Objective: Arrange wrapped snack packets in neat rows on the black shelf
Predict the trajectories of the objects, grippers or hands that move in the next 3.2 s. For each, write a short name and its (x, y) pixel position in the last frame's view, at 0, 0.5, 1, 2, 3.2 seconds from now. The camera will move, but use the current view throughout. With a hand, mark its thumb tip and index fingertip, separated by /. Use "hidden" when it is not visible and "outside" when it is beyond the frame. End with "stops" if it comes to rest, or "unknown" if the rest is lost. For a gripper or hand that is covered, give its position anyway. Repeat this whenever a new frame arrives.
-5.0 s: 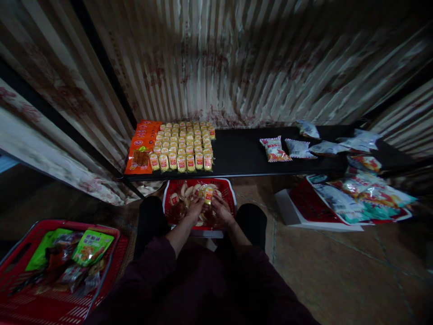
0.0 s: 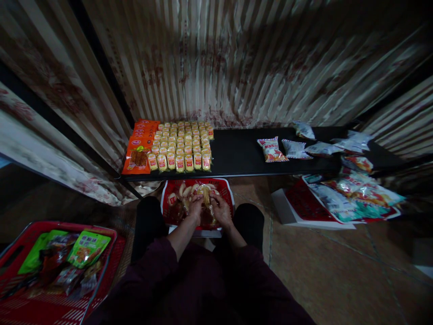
yellow wrapped snack packet with red label: (206, 194) (210, 193) (212, 195) (218, 192) (226, 168)
right hand: (212, 199)/(209, 196) (209, 198)/(209, 196) (214, 198)/(213, 194) (221, 196)/(219, 192) (229, 173)/(227, 170)

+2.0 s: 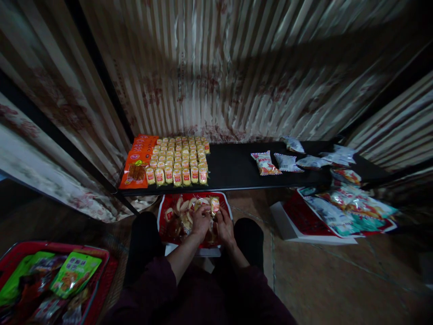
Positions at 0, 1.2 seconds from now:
yellow wrapped snack packet with red label: (215, 206) (222, 182)
left hand: (209, 215)/(212, 208) (215, 191)/(219, 184)
right hand: (218, 211)/(216, 206) (225, 187)/(223, 183)

